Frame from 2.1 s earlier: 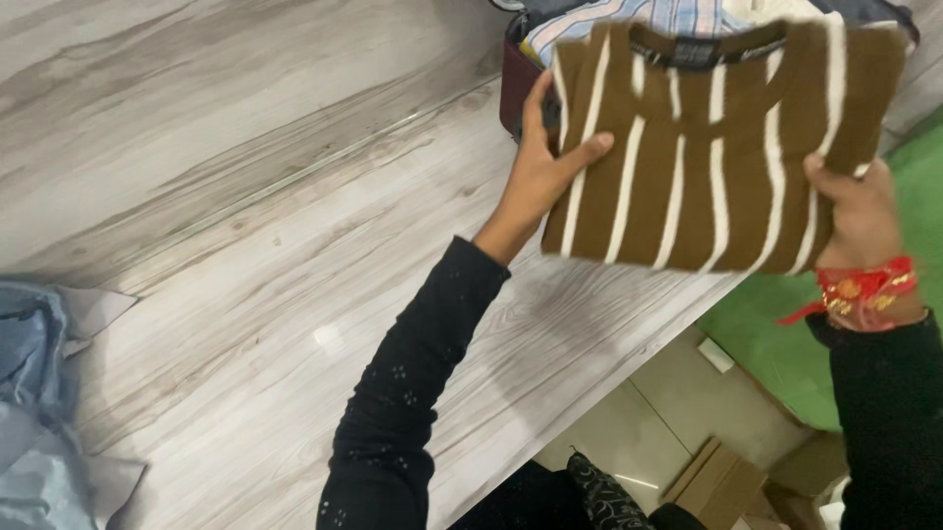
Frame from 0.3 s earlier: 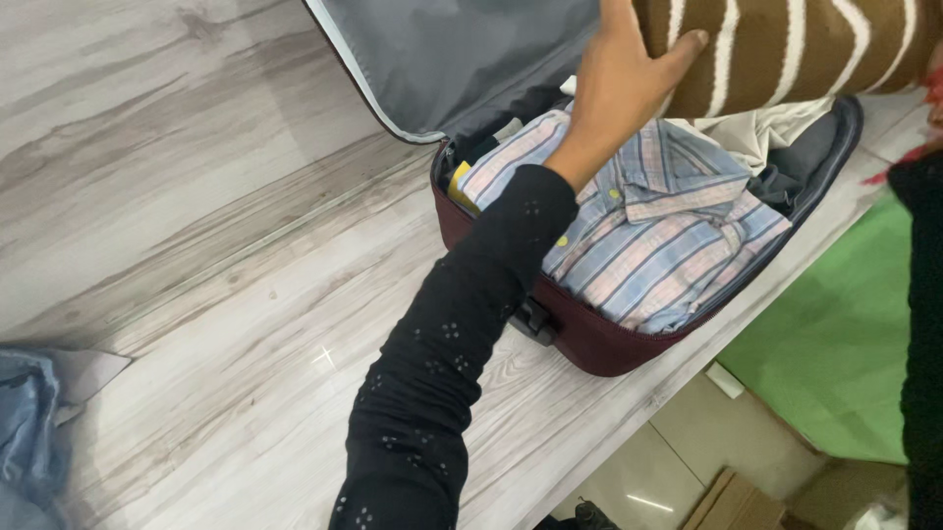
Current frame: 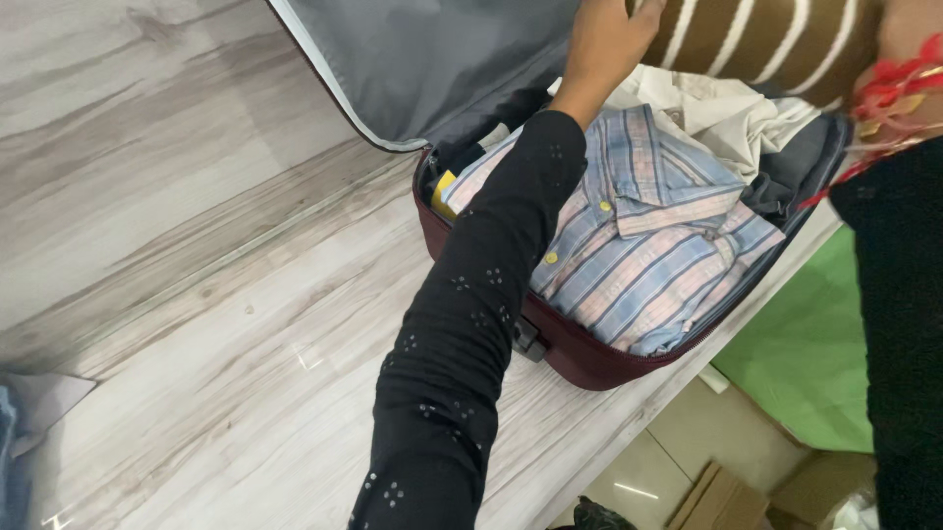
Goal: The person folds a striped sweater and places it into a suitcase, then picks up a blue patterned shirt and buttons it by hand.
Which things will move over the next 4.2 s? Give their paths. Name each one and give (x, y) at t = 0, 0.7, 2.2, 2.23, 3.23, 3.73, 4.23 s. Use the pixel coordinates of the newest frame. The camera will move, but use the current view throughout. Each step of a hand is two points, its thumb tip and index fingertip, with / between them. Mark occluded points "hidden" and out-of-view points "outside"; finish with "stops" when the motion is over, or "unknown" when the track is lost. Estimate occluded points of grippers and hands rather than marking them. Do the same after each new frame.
brown sweater with white stripes: (766, 29) (697, 89) hidden hidden hidden hidden hidden
blue patterned denim shirt: (9, 471) (9, 471) (9, 471) (9, 471) (9, 471) outside outside
right hand: (765, 51)/(773, 37) (650, 139)/(646, 107) unknown

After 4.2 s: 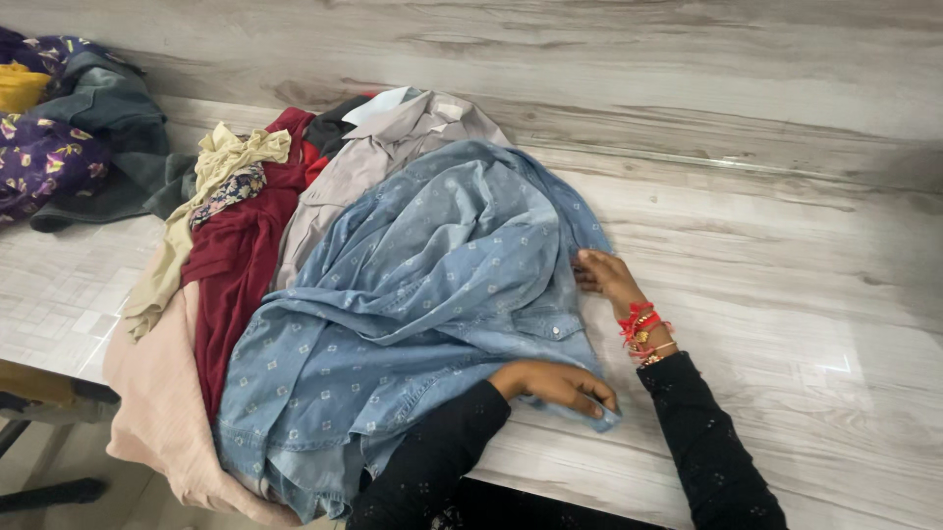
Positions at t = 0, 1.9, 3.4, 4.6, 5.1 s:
blue patterned denim shirt: (420, 309) outside (741, 283) (752, 289) (736, 297)
left hand: (598, 418)/(608, 419) (829, 212)/(828, 176) (504, 227)/(508, 227) (550, 273)/(536, 267) (522, 235)/(521, 235)

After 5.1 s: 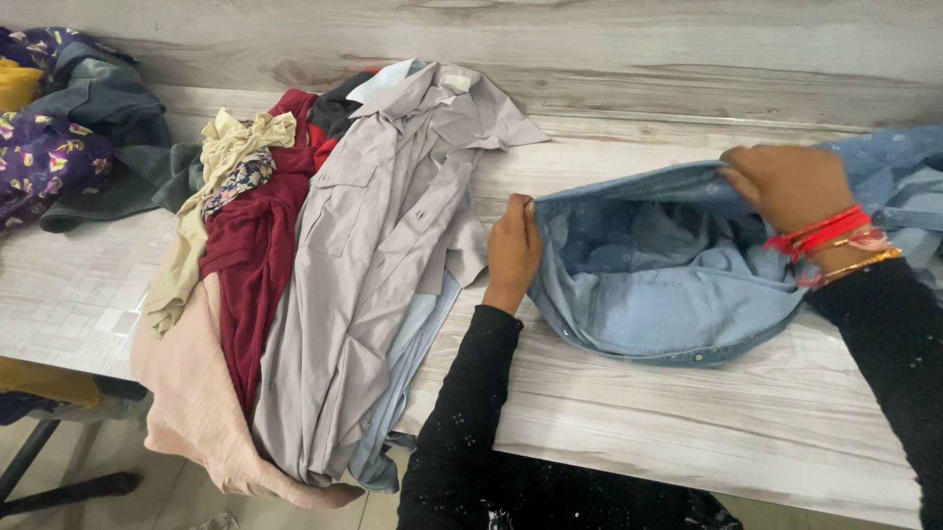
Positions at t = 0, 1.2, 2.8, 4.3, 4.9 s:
blue patterned denim shirt: (759, 258) (762, 246) (777, 232) (761, 246) (760, 241)
left hand: (534, 209)/(532, 209) (539, 237)/(540, 249) (536, 253)/(524, 245) (547, 264)/(551, 253) (549, 273)/(552, 257)
right hand: (729, 173)/(731, 163) (613, 228)/(619, 203) (927, 66)/outside (582, 249)/(588, 237) (575, 241)/(582, 226)

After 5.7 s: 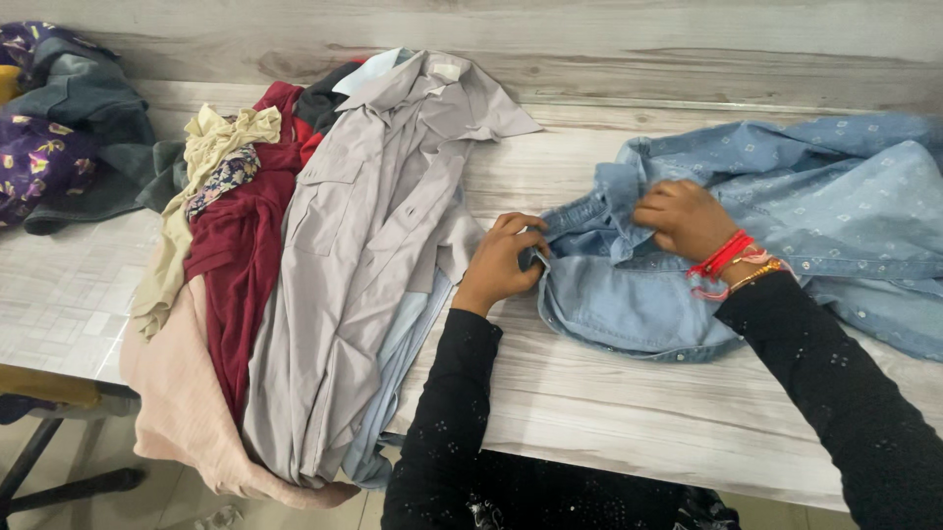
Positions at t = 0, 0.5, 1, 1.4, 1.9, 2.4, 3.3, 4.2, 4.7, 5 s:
blue patterned denim shirt: (774, 233) (773, 234) (765, 233) (751, 239) stops
left hand: (538, 266)/(543, 255) (530, 260)/(540, 244) (543, 263)/(561, 250) (574, 268)/(578, 254) (583, 263)/(584, 250) (581, 265)/(580, 256) (580, 262)/(578, 249) (584, 260)/(579, 252) (578, 256)/(573, 253) (571, 257)/(571, 253)
right hand: (656, 232)/(637, 219) (625, 252)/(598, 242) (574, 244)/(571, 238) (585, 243)/(580, 244) (593, 260)/(589, 252) (590, 270)/(587, 253) (590, 255)/(588, 249) (589, 260)/(590, 253) (588, 255)/(603, 245) (585, 257)/(588, 249)

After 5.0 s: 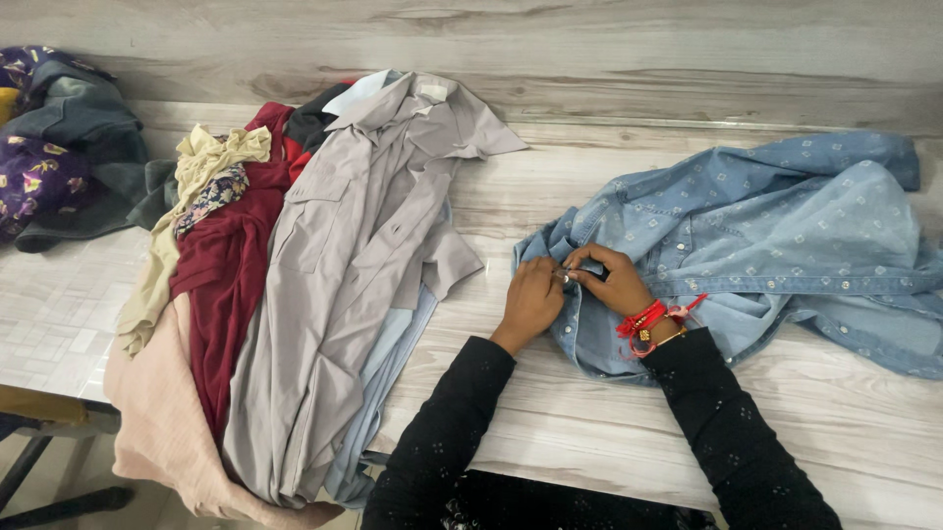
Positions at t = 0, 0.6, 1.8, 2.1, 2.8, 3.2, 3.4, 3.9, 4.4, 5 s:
left hand: (557, 275)/(557, 271) (530, 242)/(535, 256) (538, 346)/(557, 322) (528, 325)/(525, 286) (531, 313)/(541, 313) (565, 314)/(564, 312) (582, 282)/(579, 285) (589, 243)/(585, 247) (584, 238)/(584, 243) (582, 237)/(583, 241)
right hand: (571, 275)/(574, 267) (600, 247)/(606, 238) (608, 263)/(602, 252) (600, 270)/(597, 266) (601, 295)/(609, 278) (609, 252)/(623, 250) (593, 253)/(608, 250) (592, 239)/(605, 239) (593, 234)/(594, 231) (593, 233)/(598, 226)

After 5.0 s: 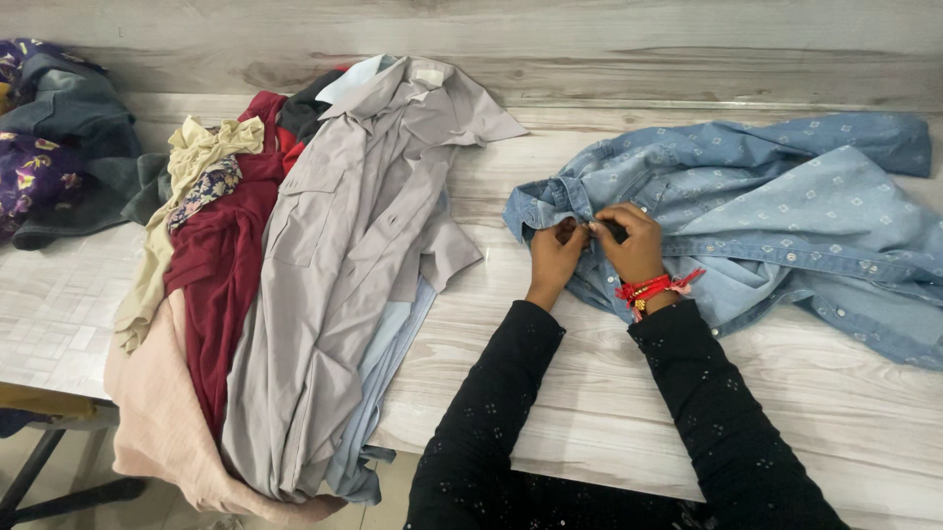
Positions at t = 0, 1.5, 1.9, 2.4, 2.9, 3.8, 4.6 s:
blue patterned denim shirt: (737, 228) (733, 231) (735, 231) (735, 232) (736, 231) (675, 226) (687, 233)
left hand: (584, 226)/(585, 230) (583, 228)/(575, 229) (583, 229)/(580, 227) (586, 231)/(581, 233) (585, 233)/(580, 233) (466, 200)/(466, 201) (521, 246)/(517, 260)
right hand: (595, 222)/(601, 215) (589, 245)/(594, 227) (593, 239)/(597, 225) (590, 240)/(594, 228) (594, 242)/(599, 234) (637, 231)/(641, 220) (562, 225)/(561, 212)

